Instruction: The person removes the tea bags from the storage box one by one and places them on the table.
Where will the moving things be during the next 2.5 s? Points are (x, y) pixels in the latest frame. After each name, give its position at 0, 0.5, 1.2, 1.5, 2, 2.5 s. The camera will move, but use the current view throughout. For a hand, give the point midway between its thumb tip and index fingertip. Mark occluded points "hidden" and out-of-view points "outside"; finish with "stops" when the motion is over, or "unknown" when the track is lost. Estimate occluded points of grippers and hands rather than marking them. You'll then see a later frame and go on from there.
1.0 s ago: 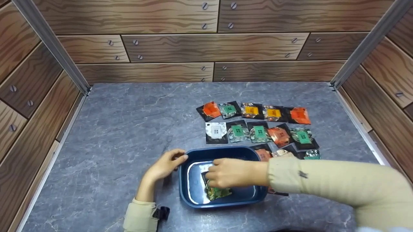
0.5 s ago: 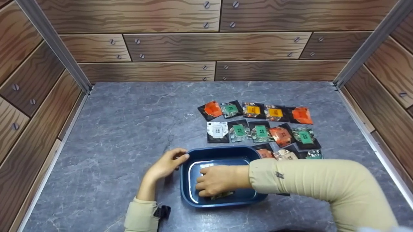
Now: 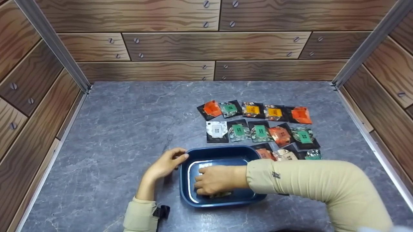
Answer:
green and black tea bag: (219, 192) (223, 189) (248, 164) (275, 156) (303, 169) (303, 180)
right hand: (210, 193) (219, 186) (252, 164) (279, 158) (304, 165) (304, 171)

